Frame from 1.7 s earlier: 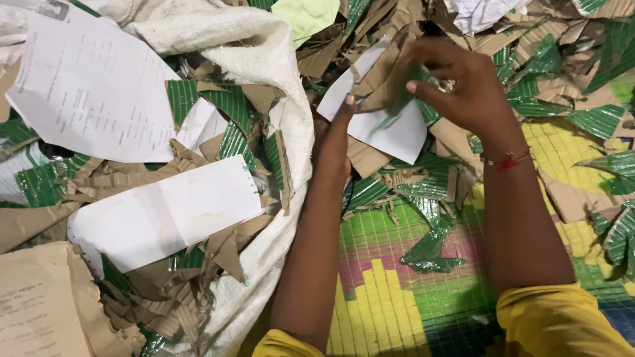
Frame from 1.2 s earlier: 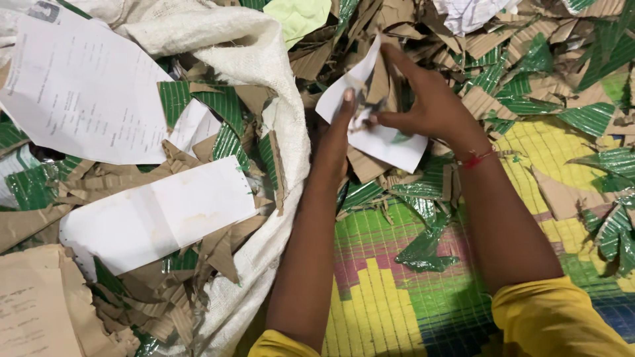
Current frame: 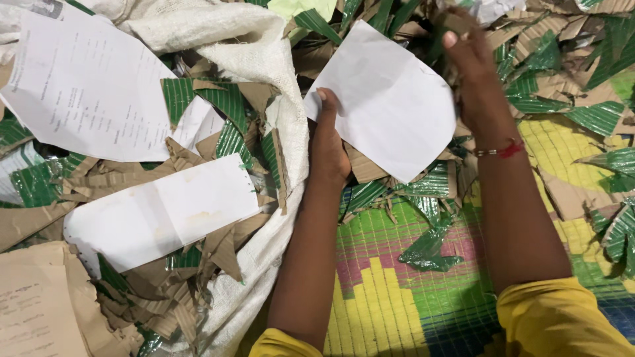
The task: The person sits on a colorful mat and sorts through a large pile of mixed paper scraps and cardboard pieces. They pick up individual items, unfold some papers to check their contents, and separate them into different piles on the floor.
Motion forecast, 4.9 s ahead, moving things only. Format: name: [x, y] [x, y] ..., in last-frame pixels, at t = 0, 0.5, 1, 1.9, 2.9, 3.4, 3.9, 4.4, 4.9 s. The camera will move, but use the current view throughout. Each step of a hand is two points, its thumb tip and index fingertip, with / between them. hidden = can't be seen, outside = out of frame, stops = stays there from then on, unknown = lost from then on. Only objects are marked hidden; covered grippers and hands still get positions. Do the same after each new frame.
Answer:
white paper sheet: [387, 99] [389, 105] [382, 110] [345, 116] outside outside outside [188, 164] [188, 164]
bunch of cardboard and green scraps: hidden hidden [378, 52] [328, 61] outside [73, 273] stops
left hand: [325, 96]/[331, 84] [333, 90]/[334, 89] [386, 107]/[360, 78] [327, 114]/[286, 105] [27, 226]/outside outside outside [350, 92]/[348, 76] [391, 105]/[342, 60]
right hand: [447, 38]/[453, 7] [436, 63]/[421, 68] [395, 87]/[398, 91] [479, 101]/[397, 48] [492, 43]/[406, 11] [507, 33]/outside [516, 35]/outside outside [425, 79]/[440, 54]

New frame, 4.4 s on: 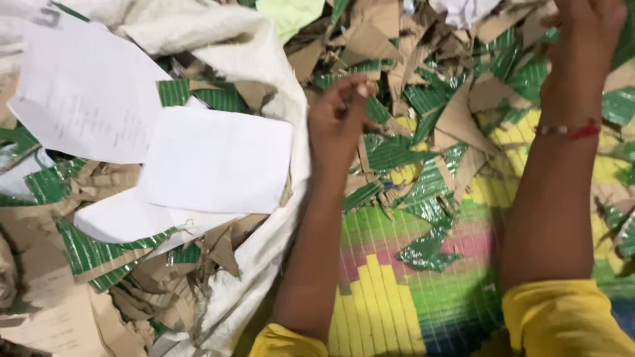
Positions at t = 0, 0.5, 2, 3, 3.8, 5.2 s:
crumpled white paper: [463, 10] [463, 10] [404, 60] [396, 77] hidden [377, 140]
bunch of cardboard and green scraps: hidden [388, 58] [380, 71] [386, 78] [409, 93] [365, 85]
left hand: [367, 88]/[366, 73] [407, 103]/[360, 57] [391, 86]/[331, 47] [414, 109]/[354, 56] [396, 122]/[400, 70] [388, 89]/[367, 57]
right hand: outside [441, 79]/[458, 55] [401, 126]/[404, 94] [425, 63]/[419, 49] [407, 120]/[410, 132] [432, 66]/[384, 50]

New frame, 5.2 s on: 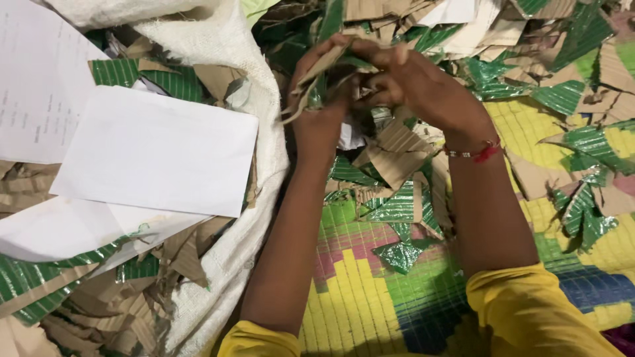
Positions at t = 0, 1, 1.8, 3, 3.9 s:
crumpled white paper: [349, 134] outside outside stops
bunch of cardboard and green scraps: [332, 74] [27, 277] [74, 283] stops
handful of green and brown cardboard offcuts: hidden hidden [398, 93] [392, 107] [400, 95]
left hand: [356, 78]/[332, 43] outside [380, 113]/[367, 46] [396, 127]/[358, 69] [384, 114]/[319, 53]
right hand: [404, 51]/[350, 34] [428, 39]/[392, 22] [434, 78]/[434, 31] [428, 118]/[449, 86] [429, 79]/[436, 63]

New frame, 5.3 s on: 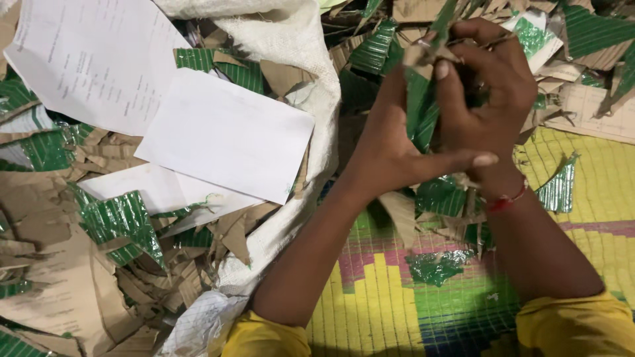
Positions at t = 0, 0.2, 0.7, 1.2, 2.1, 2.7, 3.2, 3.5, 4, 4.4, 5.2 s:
handful of green and brown cardboard offcuts: [432, 84] [455, 78] [437, 71] [30, 118] [150, 99] stops
handful of torn cardboard scraps: hidden hidden hidden hidden hidden hidden [445, 117] [443, 115] [412, 110] [419, 106] [428, 111]
left hand: [479, 159]/[436, 55] [470, 160]/[446, 49] [435, 104]/[427, 44] outside [198, 96]/outside [419, 184]/[420, 112] [430, 158]/[395, 81] [445, 159]/[393, 65] [435, 132]/[434, 76] [410, 116]/[403, 57] [409, 127]/[415, 71]
right hand: [449, 68]/[451, 50] [470, 75]/[472, 45] [514, 59]/[468, 44] [580, 46]/[537, 24] [589, 38]/[557, 19] [530, 34]/outside [498, 83]/[536, 35] [444, 85]/[462, 46] [400, 97]/[399, 100] [428, 98]/[435, 52] [462, 128]/[451, 116]

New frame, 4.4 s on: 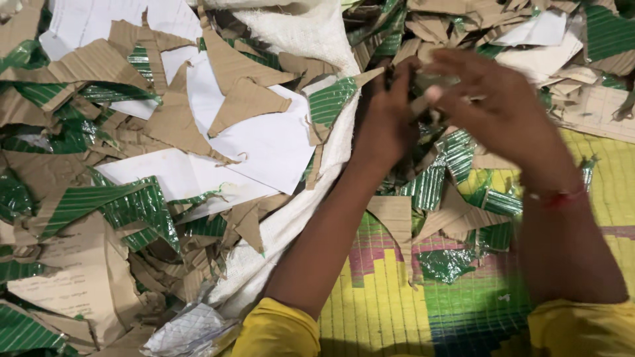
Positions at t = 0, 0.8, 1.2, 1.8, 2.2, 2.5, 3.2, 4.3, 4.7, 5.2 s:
handful of torn cardboard scraps: [425, 104] [433, 111] [429, 105] [427, 92] [425, 85] [422, 84] [403, 79] [131, 96] outside hidden
left hand: [415, 115]/[410, 57] [415, 126]/[422, 71] [409, 127]/[420, 63] [428, 110]/[411, 53] [443, 104]/[407, 38] [442, 107]/[419, 57] [414, 93]/[393, 80] unknown
right hand: [434, 95]/[441, 52] [467, 129]/[456, 117] [468, 124]/[451, 113] [451, 116]/[463, 86] [453, 117]/[454, 74] [447, 125]/[450, 87] [455, 137]/[437, 84] [449, 112]/[439, 81] [444, 109]/[436, 79] [447, 111]/[439, 85]

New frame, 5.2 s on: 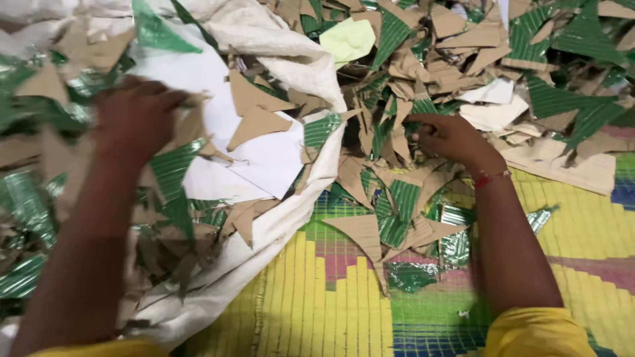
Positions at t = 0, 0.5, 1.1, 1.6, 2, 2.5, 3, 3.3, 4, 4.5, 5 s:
bundle of green cardboard and paper scraps: hidden hidden hidden hidden hidden [445, 101] [413, 103] [407, 108] [384, 125] [383, 127] [378, 153]
left hand: [169, 107]/[177, 102] [116, 147]/[120, 133] [434, 259]/[470, 224] [429, 136]/[453, 89] [385, 117]/[382, 102] [388, 115]/[368, 75] [387, 109]/[326, 82] [388, 110]/[330, 82] [392, 141]/[384, 131] [384, 126]/[385, 116] [402, 129]/[394, 105]
right hand: [418, 139]/[412, 119] [414, 130]/[406, 112] [580, 45]/[568, 48] [609, 83]/[634, 66] [548, 124]/[566, 106] [565, 92]/[580, 89] [453, 92]/[463, 61] [435, 125]/[450, 90] [403, 149]/[391, 73] [406, 148]/[400, 72] [386, 142]/[374, 132]

